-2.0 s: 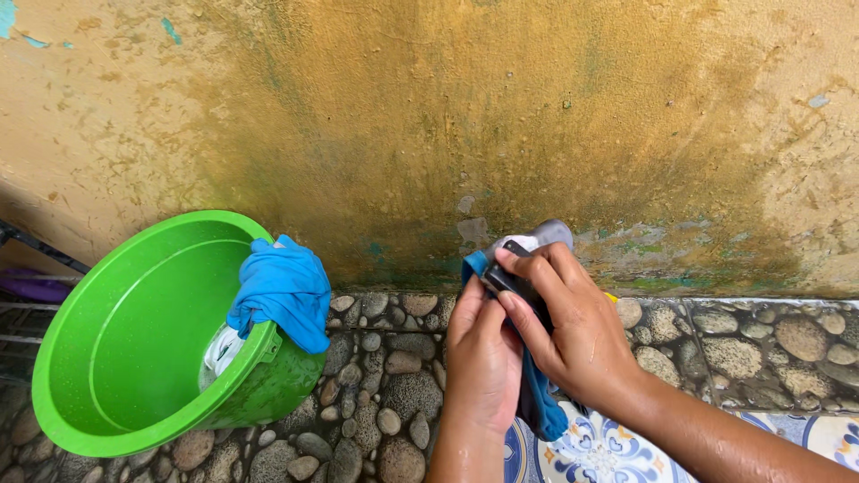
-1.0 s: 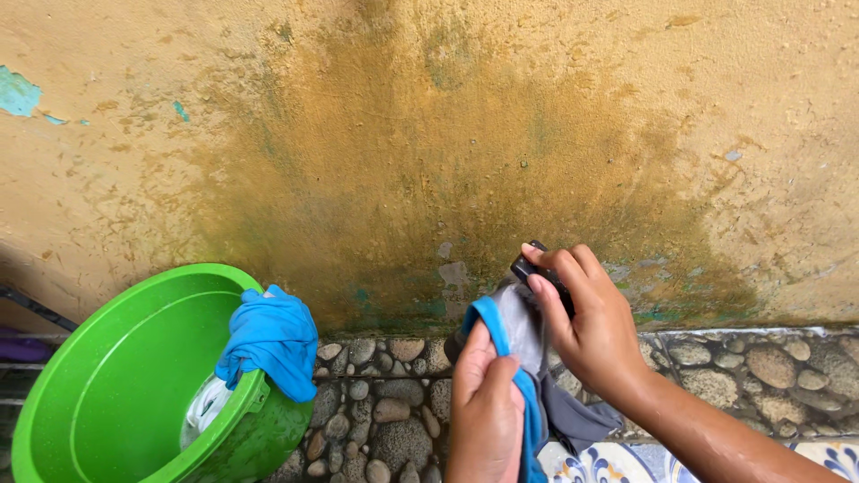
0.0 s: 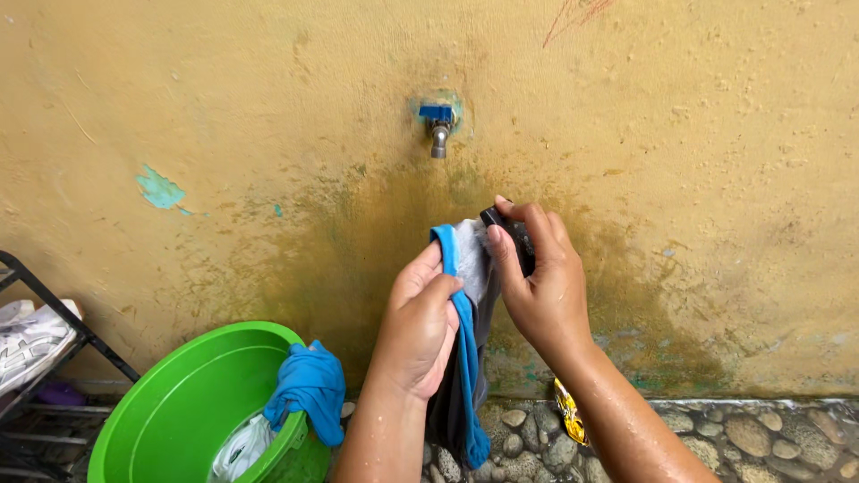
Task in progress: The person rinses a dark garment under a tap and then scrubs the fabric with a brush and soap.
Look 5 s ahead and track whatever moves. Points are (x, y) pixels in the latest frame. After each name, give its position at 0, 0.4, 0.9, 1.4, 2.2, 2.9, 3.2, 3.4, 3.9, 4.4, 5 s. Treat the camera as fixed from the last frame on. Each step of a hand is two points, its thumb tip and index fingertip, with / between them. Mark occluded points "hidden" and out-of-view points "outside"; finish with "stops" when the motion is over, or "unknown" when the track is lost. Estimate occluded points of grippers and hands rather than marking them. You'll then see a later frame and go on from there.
gray garment with blue trim: (464, 342) (478, 365) (472, 374) (479, 370) (477, 380) (483, 372) (480, 381) (478, 383) (482, 378) (475, 380) (485, 383)
black scrub brush: (510, 235) (480, 273) (479, 293) (497, 277) (480, 292) (513, 281) (506, 290) (500, 288) (502, 285) (492, 292) (501, 290)
left hand: (458, 277)/(473, 226) (453, 277)/(471, 242) (467, 293)/(482, 260) (462, 295)/(479, 258) (461, 305)/(474, 272) (461, 312)/(480, 280) (457, 313)/(479, 286) (458, 311)/(480, 287) (461, 312)/(483, 282) (456, 313)/(479, 283) (462, 319)/(479, 288)
right hand: (481, 239)/(490, 211) (480, 277)/(487, 255) (477, 291)/(483, 263) (489, 281)/(495, 252) (479, 299)/(494, 278) (495, 286)/(511, 271) (491, 296)/(507, 280) (483, 302)/(500, 282) (491, 291)/(505, 274) (482, 298)/(500, 287) (484, 298)/(498, 283)

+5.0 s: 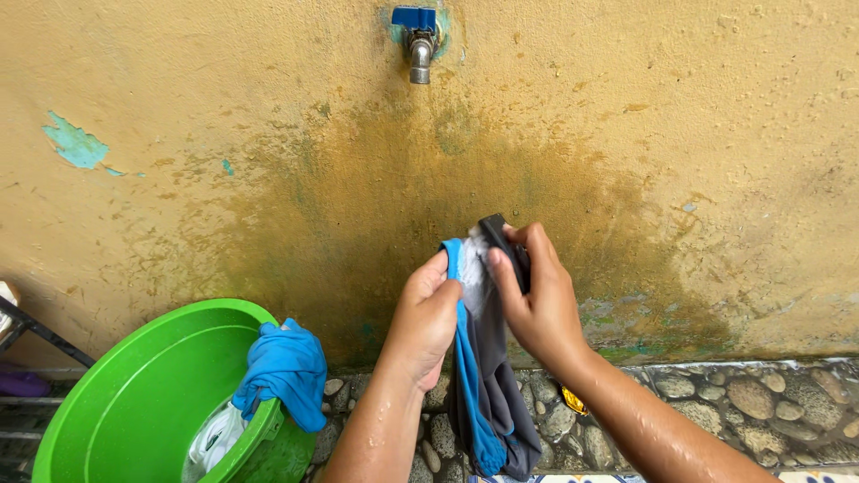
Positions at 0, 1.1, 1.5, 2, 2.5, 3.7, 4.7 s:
black scrub brush: (505, 250) (482, 268) (504, 248) (500, 253) (490, 260) (475, 277) (498, 260)
right hand: (484, 258)/(500, 241) (481, 275)/(499, 253) (487, 255)/(505, 243) (481, 261)/(499, 251) (480, 269)/(498, 252) (479, 286)/(495, 265) (488, 268)/(504, 251)

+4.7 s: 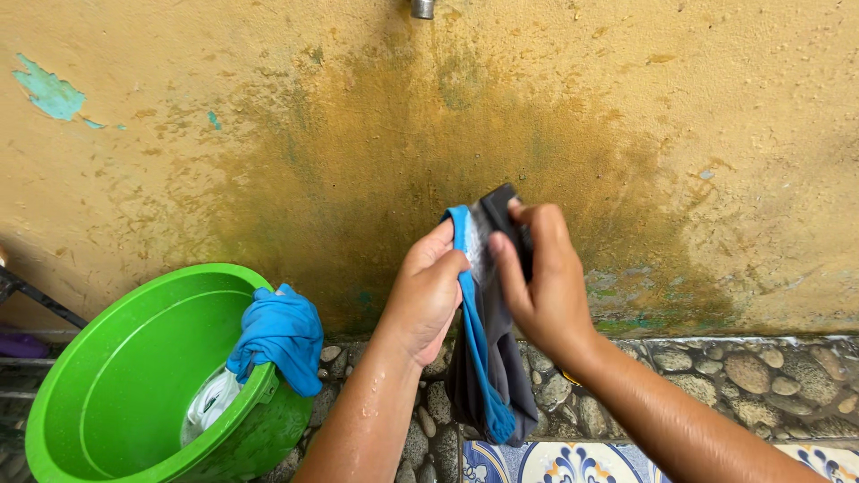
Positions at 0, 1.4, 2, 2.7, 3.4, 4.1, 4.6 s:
gray garment with blue trim: (486, 329) (491, 332) (500, 330) (482, 346) (502, 338) (496, 328) (501, 328)
black scrub brush: (507, 225) (494, 243) (522, 225) (482, 249) (511, 227) (517, 233) (519, 237)
right hand: (497, 234)/(514, 216) (488, 264)/(508, 240) (514, 231)/(532, 215) (482, 261)/(501, 239) (500, 238)/(519, 216) (497, 250)/(518, 230) (500, 257)/(519, 234)

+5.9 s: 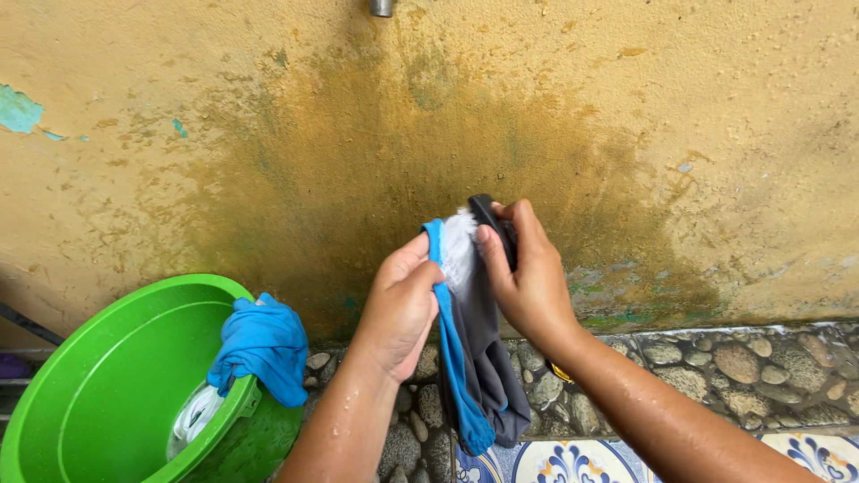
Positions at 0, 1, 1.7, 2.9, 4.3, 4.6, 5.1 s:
gray garment with blue trim: (475, 333) (471, 328) (467, 352) (482, 336) (479, 335) (473, 346) (480, 330)
black scrub brush: (493, 229) (484, 236) (465, 261) (501, 229) (498, 245) (478, 253) (504, 239)
left hand: (443, 269)/(467, 230) (441, 268)/(463, 226) (450, 261)/(473, 230) (455, 270)/(477, 232) (462, 261)/(483, 224) stops
right hand: (474, 237)/(493, 221) (469, 247)/(488, 229) (462, 271)/(482, 251) (483, 240)/(504, 226) (487, 251)/(506, 234) (476, 263)/(496, 239) (488, 248)/(507, 235)

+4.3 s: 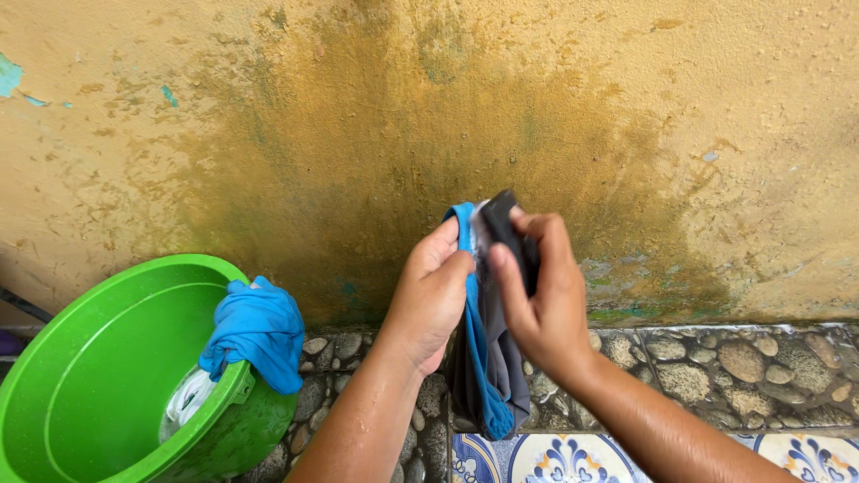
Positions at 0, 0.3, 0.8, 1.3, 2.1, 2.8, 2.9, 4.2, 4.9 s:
black scrub brush: (510, 236) (490, 245) (517, 230) (520, 219) (513, 224) (491, 247) (501, 226) (511, 240) (516, 223)
left hand: (472, 253)/(495, 214) (471, 252)/(494, 213) (468, 257)/(491, 215) (469, 262)/(494, 220) (477, 264)/(503, 223) (471, 257)/(496, 214) (472, 259)/(497, 218) (482, 260)/(506, 223) (475, 268)/(498, 231)
right hand: (499, 242)/(519, 225) (487, 255)/(509, 230) (500, 240)/(519, 226) (503, 231)/(525, 217) (500, 234)/(522, 218) (489, 254)/(512, 230) (493, 244)/(516, 221) (510, 245)/(531, 226) (499, 228)/(520, 213)

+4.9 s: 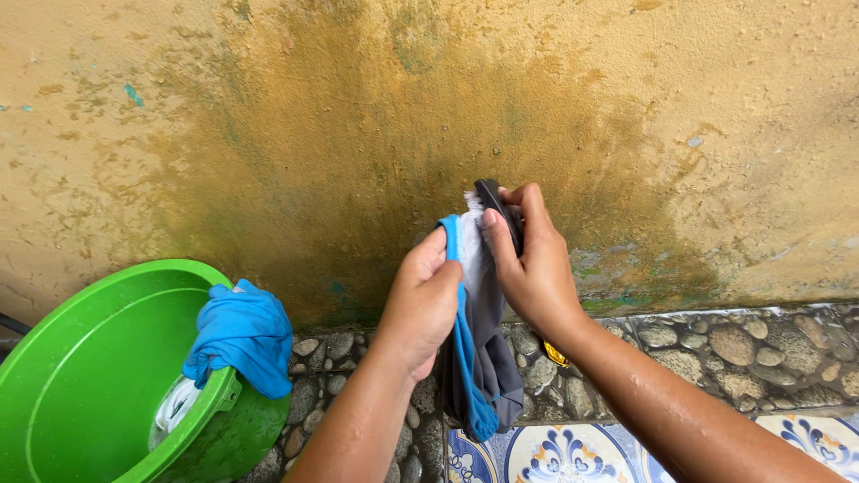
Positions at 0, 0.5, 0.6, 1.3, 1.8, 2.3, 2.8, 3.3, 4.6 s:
gray garment with blue trim: (481, 327) (481, 323) (483, 323) (479, 326) (482, 328) (481, 345) (476, 334) (483, 341) (481, 333)
black scrub brush: (498, 215) (505, 218) (507, 223) (500, 230) (497, 237) (486, 257) (495, 249) (488, 231) (497, 234)
right hand: (481, 219)/(502, 205) (492, 225)/(512, 211) (496, 227)/(514, 214) (489, 240)/(509, 223) (491, 251)/(510, 228) (486, 261)/(503, 238) (485, 251)/(504, 232) (481, 239)/(500, 214) (487, 242)/(507, 225)

